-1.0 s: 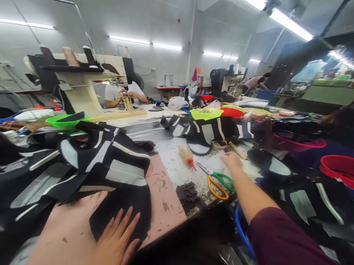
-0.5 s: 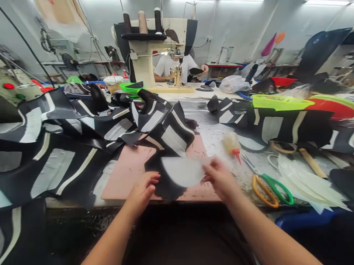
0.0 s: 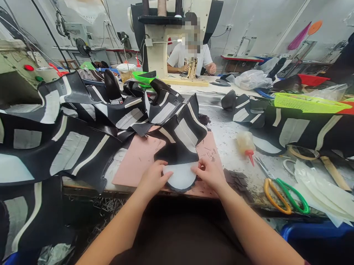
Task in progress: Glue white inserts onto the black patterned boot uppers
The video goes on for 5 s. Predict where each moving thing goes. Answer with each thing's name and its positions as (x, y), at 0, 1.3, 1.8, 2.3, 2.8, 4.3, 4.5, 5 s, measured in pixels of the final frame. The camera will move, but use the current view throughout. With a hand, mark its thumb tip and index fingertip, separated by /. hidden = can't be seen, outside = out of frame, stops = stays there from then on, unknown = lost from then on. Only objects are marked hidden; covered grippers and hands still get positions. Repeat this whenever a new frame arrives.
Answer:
black patterned boot upper: (180, 144) (176, 145) (170, 148) (166, 163) (158, 158) (155, 158) (155, 157) (155, 154)
white half-round insert: (180, 176) (178, 180) (145, 180) (121, 163) (122, 158) (122, 155) (123, 154) (125, 152)
glue bottle with red nozzle: (245, 144) (245, 144) (241, 145) (251, 137) (262, 142) (233, 146) (233, 153) (239, 172)
left hand: (170, 171)/(167, 176) (168, 192)/(172, 181) (171, 196)/(180, 177) (191, 176)/(191, 161) (195, 171)/(194, 157) (190, 177)/(197, 165) (191, 177)/(196, 164) (193, 179)/(196, 165)
right hand: (193, 168)/(200, 170) (220, 147)/(215, 146) (240, 135)/(246, 143) (258, 130)/(256, 133) (261, 143)/(255, 138) (226, 144)/(231, 145) (226, 152)/(231, 154) (230, 174)/(237, 168)

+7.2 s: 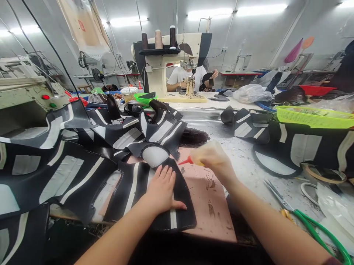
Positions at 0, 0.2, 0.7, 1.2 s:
glue bottle with red nozzle: (205, 155) (194, 148) (202, 156) (222, 178)
right hand: (202, 158)/(203, 152) (188, 153)/(194, 144) (196, 161)/(201, 151) (214, 183)/(218, 175)

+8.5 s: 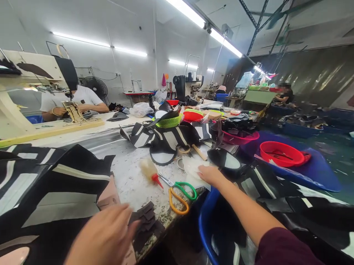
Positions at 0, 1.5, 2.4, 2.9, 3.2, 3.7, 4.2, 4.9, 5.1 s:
white half-round insert: (195, 172) (193, 193) (178, 235) (174, 251) (172, 256) (173, 254) (176, 252) (137, 216) (144, 215)
thin translucent white piece: hidden hidden hidden hidden hidden hidden hidden (203, 162) (177, 176)
left hand: (135, 227)/(134, 216) (195, 201)/(194, 195) (193, 253)/(195, 262) (189, 264)/outside outside outside (185, 258)/outside (128, 221)/(136, 214) (134, 220)/(144, 208)
right hand: (199, 173)/(199, 171) (209, 213)/(201, 209) (189, 256)/(189, 252) (186, 260)/(186, 259) outside/(183, 260) outside (193, 251)/(190, 259) (210, 166)/(209, 163) (189, 180)/(180, 175)

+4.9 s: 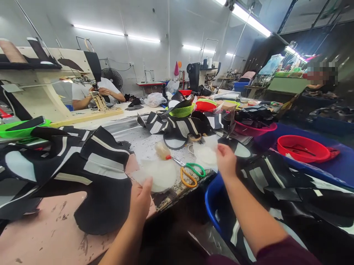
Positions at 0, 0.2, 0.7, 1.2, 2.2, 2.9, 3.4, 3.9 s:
white half-round insert: (157, 175) (161, 176) (171, 184) (158, 177) (205, 201) (207, 218) (208, 208) (192, 219)
thin translucent white piece: (211, 144) (186, 155) (188, 154) (188, 154) (188, 154) hidden hidden hidden
thin translucent white piece: hidden hidden hidden (211, 150) (202, 148) hidden hidden hidden
left hand: (151, 176)/(155, 175) (155, 177)/(160, 173) (175, 187)/(179, 190) (157, 181)/(161, 180) (189, 198)/(189, 209) (194, 216)/(192, 218) (201, 242)/(202, 244) (179, 199)/(184, 200)
right hand: (217, 147)/(217, 145) (197, 160)/(189, 156) (178, 194)/(178, 186) (227, 151)/(224, 153) (200, 180)/(206, 185) unknown

